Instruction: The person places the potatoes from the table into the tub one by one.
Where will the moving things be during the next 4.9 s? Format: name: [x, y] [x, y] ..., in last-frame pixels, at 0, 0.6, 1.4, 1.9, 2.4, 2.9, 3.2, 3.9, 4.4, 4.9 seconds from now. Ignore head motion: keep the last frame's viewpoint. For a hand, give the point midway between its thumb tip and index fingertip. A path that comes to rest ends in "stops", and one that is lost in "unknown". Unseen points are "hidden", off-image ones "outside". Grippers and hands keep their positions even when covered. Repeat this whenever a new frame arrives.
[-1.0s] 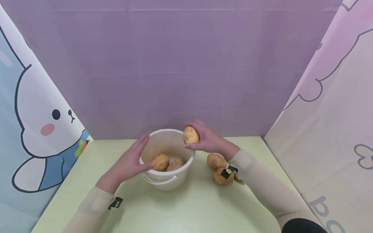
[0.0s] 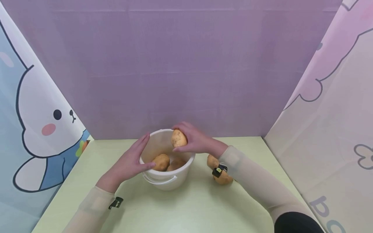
potato with dark spots: [180, 139] [175, 141] [169, 150] [176, 154] stops
right hand: [172, 141] [167, 144] [165, 144] [170, 142] [188, 139] [207, 150] [211, 160] [216, 172] [216, 175] [216, 176]

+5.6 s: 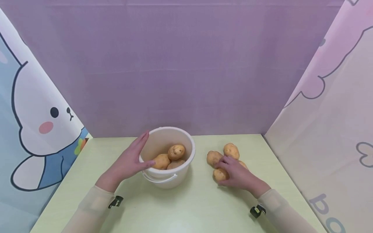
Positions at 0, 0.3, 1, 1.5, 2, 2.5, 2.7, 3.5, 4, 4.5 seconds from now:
smooth oval potato: [221, 174] [222, 174] [221, 174] [221, 173] [220, 171] [218, 164] [217, 161] [214, 153] [208, 148] [196, 144]
right hand: [216, 177] [216, 177] [215, 177] [215, 176] [213, 173] [211, 167] [209, 164] [206, 156] [201, 151] [188, 149]

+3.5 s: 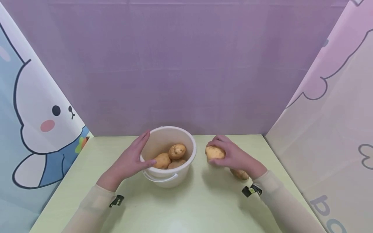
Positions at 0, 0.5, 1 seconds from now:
smooth oval potato: [215, 153] [209, 148] [197, 143]
right hand: [207, 156] [202, 151] [189, 148]

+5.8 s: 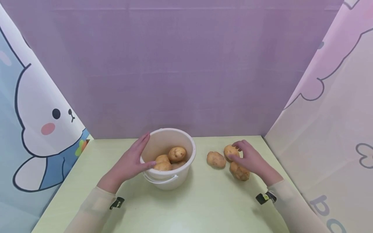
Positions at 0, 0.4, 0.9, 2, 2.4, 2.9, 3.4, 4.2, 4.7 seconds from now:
large oblong potato: [240, 172] [240, 172] [240, 172] [238, 170] [238, 171] [236, 165] [231, 159] [220, 146] [212, 141]
right hand: [230, 152] [235, 157] [236, 163] [234, 169] [234, 169] [233, 163] [227, 157] [216, 145] [208, 140]

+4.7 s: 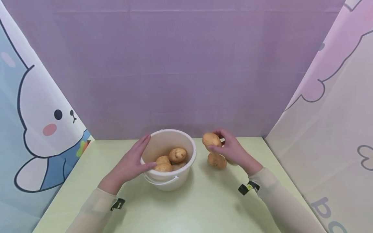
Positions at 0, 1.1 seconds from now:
large oblong potato: [212, 142] [198, 130]
right hand: [209, 141] [195, 130]

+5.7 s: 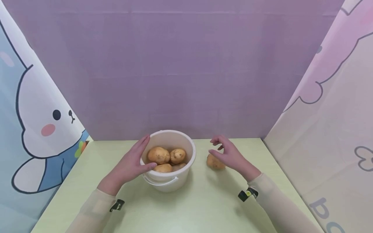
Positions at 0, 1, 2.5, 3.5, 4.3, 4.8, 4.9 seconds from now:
small tan potato: [216, 162] [214, 161] [214, 160] [212, 153] [210, 145] [209, 140] [208, 139]
right hand: [209, 148] [211, 158] [210, 160] [207, 152] [205, 144] [205, 140] [204, 139]

